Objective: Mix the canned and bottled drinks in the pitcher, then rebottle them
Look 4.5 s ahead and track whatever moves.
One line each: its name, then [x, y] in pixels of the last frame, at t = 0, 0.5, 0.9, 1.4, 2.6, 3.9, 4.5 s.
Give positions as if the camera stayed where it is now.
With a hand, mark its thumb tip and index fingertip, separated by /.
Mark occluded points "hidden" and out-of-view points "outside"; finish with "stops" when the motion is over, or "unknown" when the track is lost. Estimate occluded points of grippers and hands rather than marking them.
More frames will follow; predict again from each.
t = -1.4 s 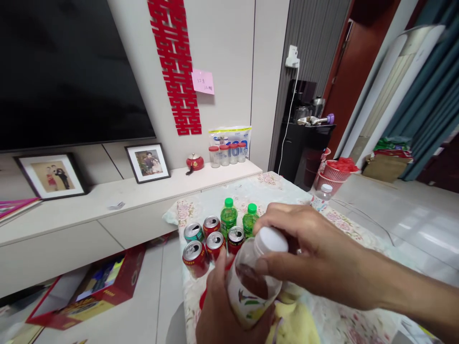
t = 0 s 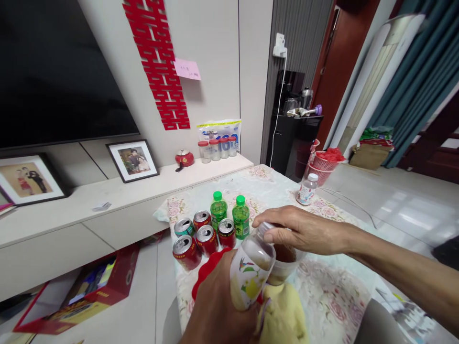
clear bottle with lemon label: [251, 271] [251, 268] [249, 263] [241, 246] [248, 238] [257, 229] [274, 231]
white cap of lemon-label bottle: [266, 230] [273, 231] [277, 227] [306, 213] hidden [317, 227] [318, 225]
left hand: [260, 298]/[250, 267] [251, 295]/[247, 258] [246, 293]/[243, 260] [225, 274]/[231, 251] [232, 266]/[232, 238] [227, 248]/[244, 217] [250, 226]/[265, 212]
right hand: [259, 236]/[256, 238] [267, 243]/[264, 242] [274, 241]/[261, 223] [301, 222]/[288, 207] unknown

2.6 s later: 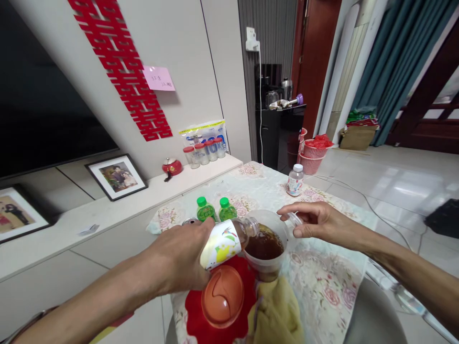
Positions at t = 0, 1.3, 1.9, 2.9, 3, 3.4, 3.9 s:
clear bottle with lemon label: [226, 243] [235, 232] [250, 231] [237, 232] [234, 232] [231, 239] [233, 244]
white cap of lemon-label bottle: hidden [293, 220] [295, 218] [287, 220] [285, 221] [273, 215] [266, 222]
left hand: [208, 276]/[211, 245] [202, 258]/[223, 222] [224, 231]/[242, 213] [210, 243]/[225, 216] [212, 248]/[222, 219] [216, 264]/[230, 234] [214, 266]/[225, 229]

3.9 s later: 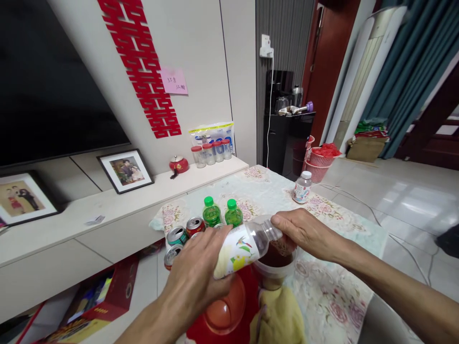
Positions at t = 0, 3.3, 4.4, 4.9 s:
clear bottle with lemon label: [241, 247] [223, 207] stops
white cap of lemon-label bottle: [277, 227] [223, 198] stops
clear bottle with white, red and blue label: [302, 188] [257, 195] [221, 295] [231, 286]
white cap of red-and-blue-label bottle: [306, 174] [283, 163] [231, 244] [243, 244]
left hand: [221, 268]/[233, 231] [240, 299]/[208, 262] unknown
right hand: [267, 218]/[280, 240] [267, 169]/[278, 169] [227, 249]/[233, 248] [242, 250]/[242, 248]

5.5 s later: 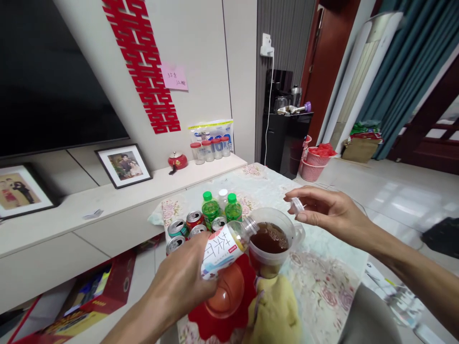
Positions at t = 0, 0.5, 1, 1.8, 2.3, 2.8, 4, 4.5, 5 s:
clear bottle with white, red and blue label: [225, 248] [226, 244] [226, 240] [230, 235] [234, 233] [242, 227] [241, 230] [238, 246] [238, 261]
white cap of red-and-blue-label bottle: [296, 205] [305, 213] [304, 215] [305, 216] [305, 218] [307, 221] [287, 216] [274, 219] [259, 229]
right hand: [294, 216]/[287, 200] [304, 219]/[295, 205] [302, 220]/[294, 207] [303, 221]/[294, 209] [303, 224]/[294, 210] [306, 226]/[296, 212] [285, 222]/[278, 209] [269, 228]/[260, 219] [254, 235]/[248, 233]

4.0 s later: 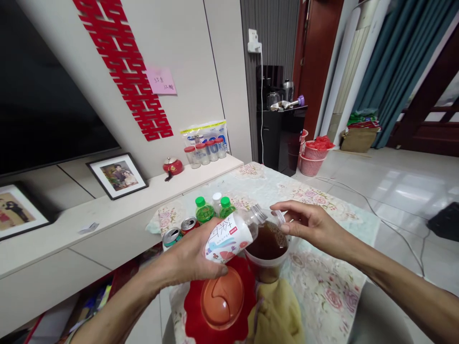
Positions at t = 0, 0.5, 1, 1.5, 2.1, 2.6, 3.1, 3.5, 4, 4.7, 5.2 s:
clear bottle with white, red and blue label: [232, 237] [231, 254] [231, 272] [220, 265] [245, 212] stops
white cap of red-and-blue-label bottle: [279, 219] [263, 224] [246, 237] [227, 230] [247, 193] [243, 196] stops
orange pitcher lid: [222, 297] [222, 297] [222, 297] [222, 297] [222, 297] [222, 297] [221, 294] [221, 298] [210, 312] [220, 343] [256, 333]
left hand: [222, 269]/[227, 239] [216, 290]/[227, 256] [232, 300]/[228, 257] [227, 290]/[202, 248] [206, 320]/[218, 305] [228, 294]/[237, 293] [199, 303]/[207, 297] [194, 299]/[202, 290] [191, 292]/[198, 286] [205, 294]/[208, 289] [205, 291]/[214, 276]
right hand: [277, 226]/[270, 211] [257, 236]/[249, 225] [241, 245]/[236, 242] [219, 234]/[222, 230] [241, 201]/[243, 196] [241, 189]/[241, 183] [242, 313]/[231, 317] [231, 281]/[232, 284] [227, 306]/[220, 303] outside/[209, 319] [252, 343]/[240, 309]

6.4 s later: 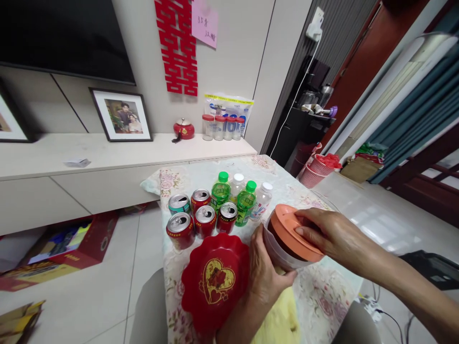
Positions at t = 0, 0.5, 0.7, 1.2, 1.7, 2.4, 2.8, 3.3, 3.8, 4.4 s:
right hand: [298, 227]/[301, 235] [296, 226]/[301, 236] [295, 225]/[303, 237] [295, 227]/[302, 237] [294, 224]/[297, 234] [299, 225]/[297, 228] [296, 228]/[295, 235] [295, 231]/[286, 226] [294, 230]/[281, 218] [294, 229]/[281, 219]

